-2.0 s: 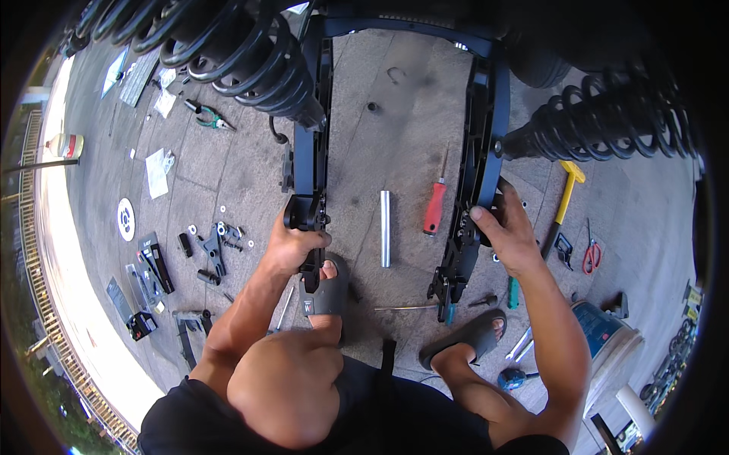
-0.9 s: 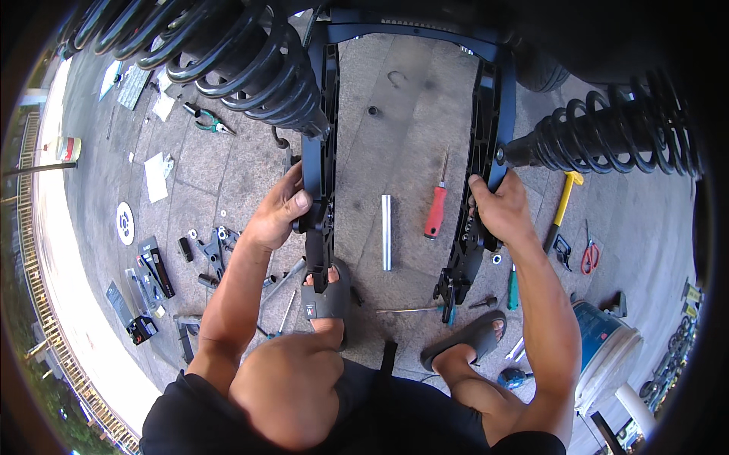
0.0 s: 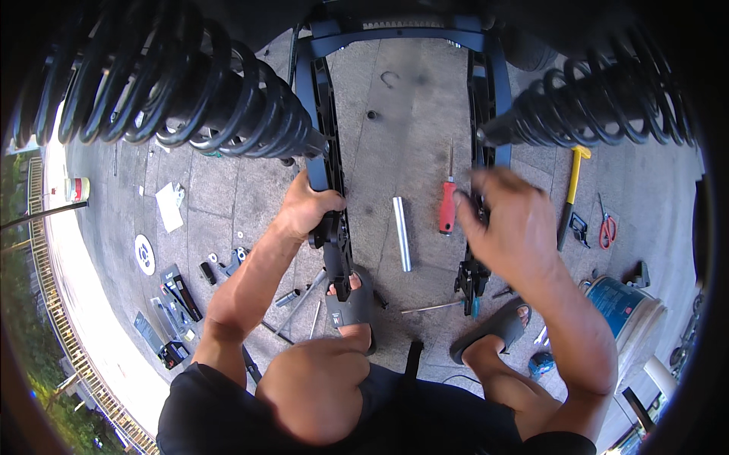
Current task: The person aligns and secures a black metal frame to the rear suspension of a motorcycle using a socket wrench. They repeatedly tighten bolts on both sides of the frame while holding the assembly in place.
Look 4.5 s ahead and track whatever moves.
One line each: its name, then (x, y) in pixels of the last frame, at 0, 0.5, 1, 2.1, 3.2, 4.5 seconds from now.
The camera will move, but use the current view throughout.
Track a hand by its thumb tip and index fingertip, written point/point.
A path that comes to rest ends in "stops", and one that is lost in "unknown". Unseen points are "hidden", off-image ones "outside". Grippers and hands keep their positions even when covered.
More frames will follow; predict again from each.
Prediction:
silver metal tube: (402, 233) (402, 233) (402, 233) (402, 209) hidden (362, 16)
right hand: (463, 223)/(478, 186) (353, 11)/(365, 9) (348, 23)/(351, 16) (396, 213)/(411, 203) (385, 11)/(393, 17) (392, 8)/outside

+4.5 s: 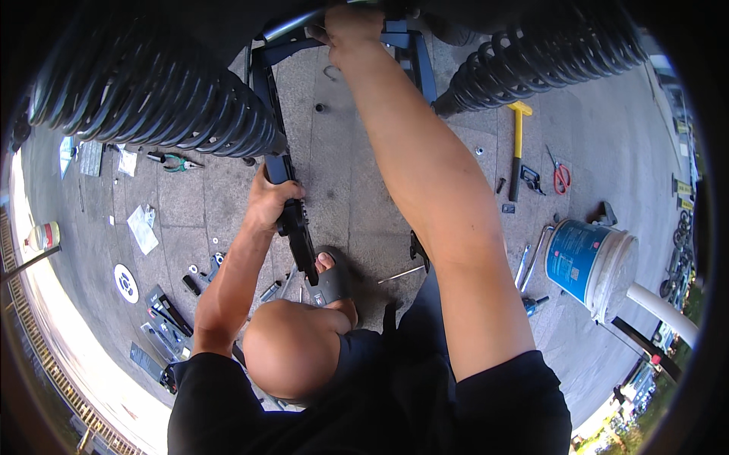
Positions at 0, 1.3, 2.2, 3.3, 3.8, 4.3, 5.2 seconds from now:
silver metal tube: (302, 22) (309, 38) (326, 37) (339, 46) (338, 31) (342, 55) (348, 99)
black U-shaped metal swingarm frame: (279, 165) (280, 175) (284, 175) (287, 170) (289, 168) (290, 166) (297, 163)
left hand: (300, 186)/(291, 170) (302, 192)/(287, 170) (308, 193)/(293, 168) (309, 189)/(296, 165) (313, 188)/(298, 158) (314, 185)/(301, 157) (322, 171)/(300, 146)
right hand: (329, 9)/outside (325, 12)/(328, 8) (343, 17)/(343, 7) (345, 36)/(343, 31) (343, 24)/(335, 19) (401, 42)/(355, 16) (336, 94)/(342, 90)

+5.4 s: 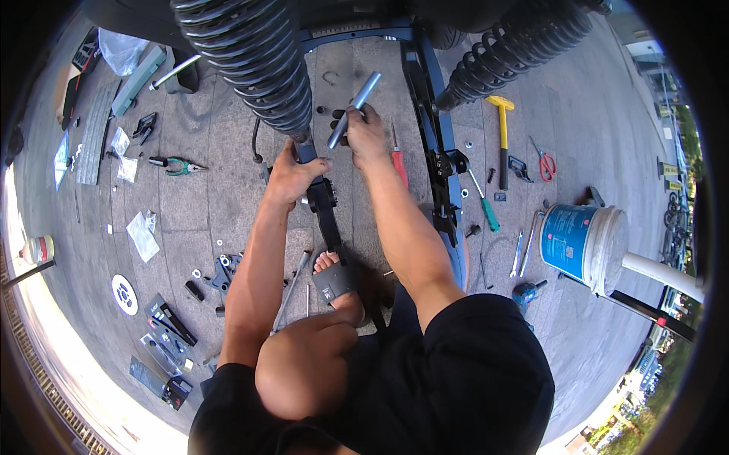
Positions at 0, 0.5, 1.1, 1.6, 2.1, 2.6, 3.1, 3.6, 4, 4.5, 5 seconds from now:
silver metal tube: (354, 109) (348, 48) (314, 19) (312, 11) (304, 18) (302, 19) hidden hidden hidden hidden hidden
right hand: (347, 107)/(348, 104) (356, 42)/(351, 27) (338, 20)/(337, 16) (331, 17)/(330, 16) (333, 19)/(331, 16) (333, 13)/(332, 12) (332, 11)/(332, 13) (327, 14)/(330, 16) (334, 11)/(334, 13) (335, 10)/(337, 9) (334, 19)/(339, 15)

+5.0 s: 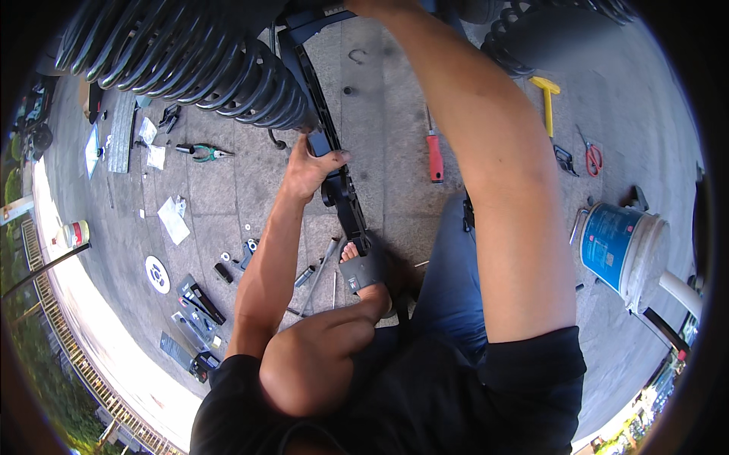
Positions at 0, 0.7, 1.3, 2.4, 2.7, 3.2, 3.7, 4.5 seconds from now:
left hand: (347, 157)/(327, 133) (344, 155)/(328, 135) (345, 156)/(327, 135) (336, 149)/(321, 127) stops
right hand: outside (351, 14)/outside (350, 11)/outside (323, 0)/outside outside outside outside (328, 6)/outside

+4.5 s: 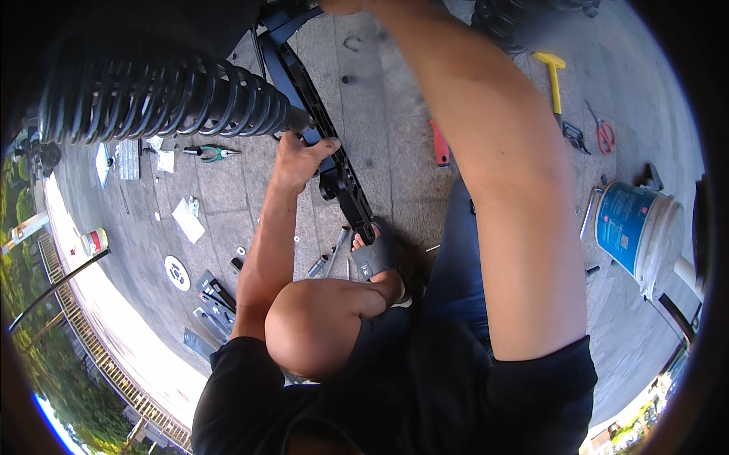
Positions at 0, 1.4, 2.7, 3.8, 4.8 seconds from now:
black U-shaped metal swingarm frame: (313, 132) (321, 142) (320, 134) (318, 134) (330, 137)
left hand: (335, 140)/(321, 123) (191, 58)/(205, 49) (343, 152)/(331, 134) (344, 152)/(331, 130) (246, 129)/(259, 120)
right hand: outside (307, 28)/(322, 1) outside outside (314, 26)/outside

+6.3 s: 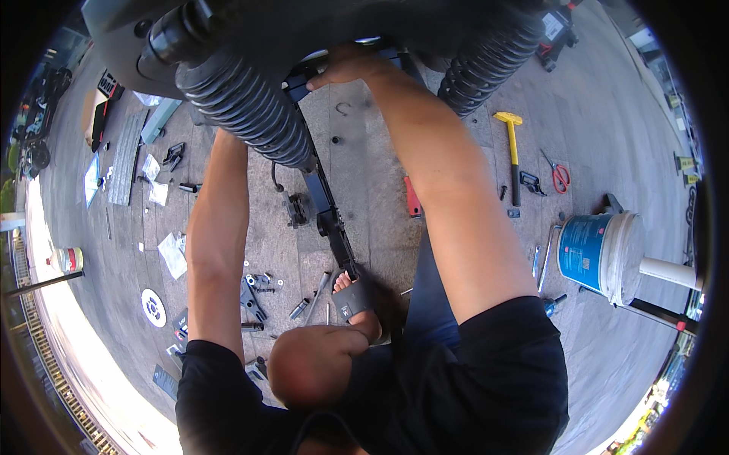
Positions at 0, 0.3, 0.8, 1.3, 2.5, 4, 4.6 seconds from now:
silver metal tube: (321, 53) (321, 52) (322, 52) (328, 52) hidden (346, 49) (346, 49)
black U-shaped metal swingarm frame: (317, 188) (320, 188) (321, 191) (316, 184) (317, 188) (309, 171) (307, 166)
left hand: (228, 72)/(238, 66) (232, 69)/(242, 63) (236, 82)/(242, 75) (331, 199)/(311, 176) (333, 200)/(312, 172) (392, 72)/(376, 62) (375, 67)/(358, 59)
right hand: (311, 90)/(328, 58) (311, 87)/(327, 47) (309, 88)/(322, 45) (311, 89)/(328, 44) (436, 182)/(447, 159) (432, 162)/(429, 159) (430, 158)/(432, 154)

